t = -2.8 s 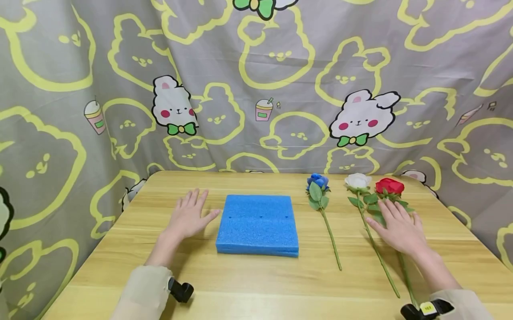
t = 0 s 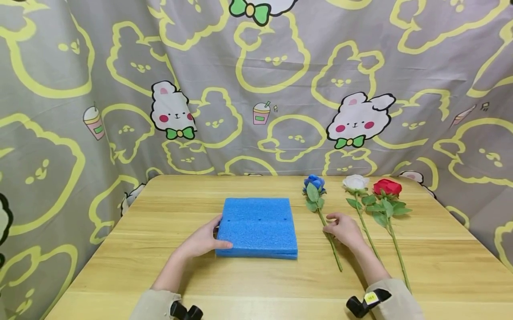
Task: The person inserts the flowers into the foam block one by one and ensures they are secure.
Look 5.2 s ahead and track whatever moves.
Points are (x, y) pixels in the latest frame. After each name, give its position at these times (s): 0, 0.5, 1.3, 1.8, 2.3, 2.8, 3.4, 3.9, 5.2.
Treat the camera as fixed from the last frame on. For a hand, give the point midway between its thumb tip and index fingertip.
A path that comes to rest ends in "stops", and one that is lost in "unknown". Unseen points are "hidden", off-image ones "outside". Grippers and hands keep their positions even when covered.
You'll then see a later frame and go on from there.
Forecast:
blue artificial rose: (320, 213) (319, 213) (319, 202) (321, 194) (316, 190) (310, 185) (297, 174) (275, 171) (235, 175)
right hand: (327, 225) (326, 227) (325, 218) (322, 217) (315, 212) (311, 213) (295, 200) (273, 194) (233, 193)

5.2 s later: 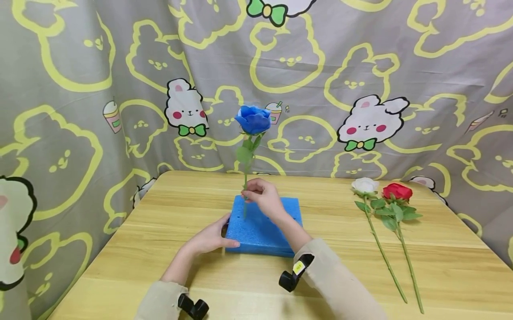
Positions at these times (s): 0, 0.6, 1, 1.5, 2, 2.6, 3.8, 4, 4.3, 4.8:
blue artificial rose: (246, 172) (242, 173) (240, 174) (240, 177) (239, 180) (239, 184) stops
right hand: (243, 190) (239, 191) (237, 193) (237, 196) (236, 200) (236, 205) (252, 204) (261, 202) (277, 204) (313, 207)

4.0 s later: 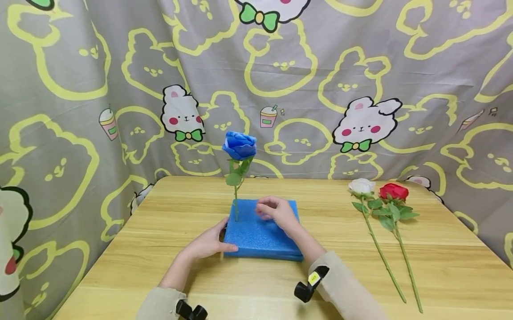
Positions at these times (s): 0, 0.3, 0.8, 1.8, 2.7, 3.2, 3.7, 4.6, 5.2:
right hand: (258, 206) (274, 206) (310, 209) (380, 218) (382, 240) (380, 242) (379, 243) (371, 241) (370, 241)

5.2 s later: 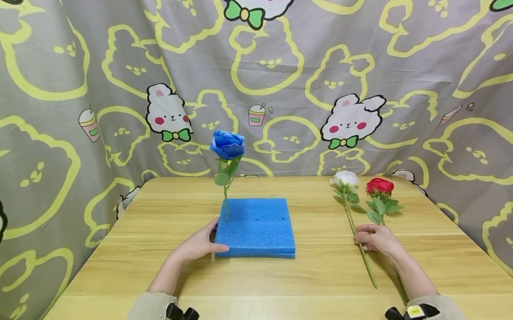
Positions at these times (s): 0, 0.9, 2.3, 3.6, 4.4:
white artificial rose: (352, 222) (347, 209) (338, 179) (288, 160) (282, 151)
right hand: (358, 235) (349, 228) (328, 216) (289, 201) (279, 193)

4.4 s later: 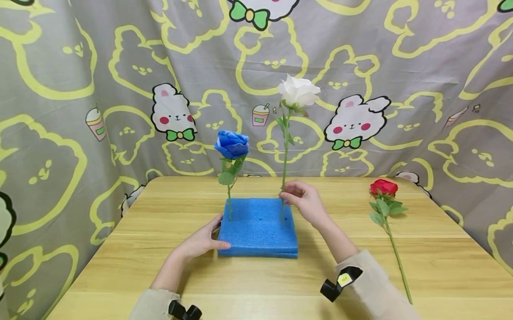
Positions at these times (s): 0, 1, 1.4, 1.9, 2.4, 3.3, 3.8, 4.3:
white artificial rose: (286, 151) (269, 153) (268, 155) (265, 158) (264, 161) (264, 165) stops
right hand: (283, 193) (263, 190) (262, 192) (261, 196) (261, 198) stops

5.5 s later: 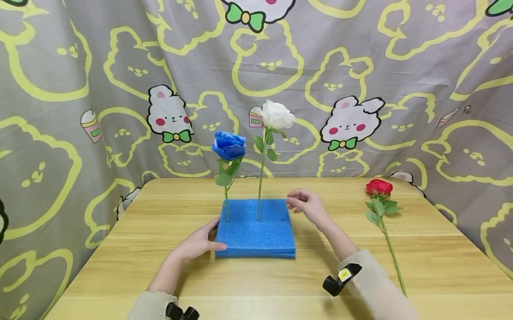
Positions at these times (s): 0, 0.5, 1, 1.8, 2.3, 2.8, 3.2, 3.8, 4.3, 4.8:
right hand: (289, 199) (319, 202) (351, 207) (394, 218) (405, 232) (399, 239) (394, 243) (391, 243) stops

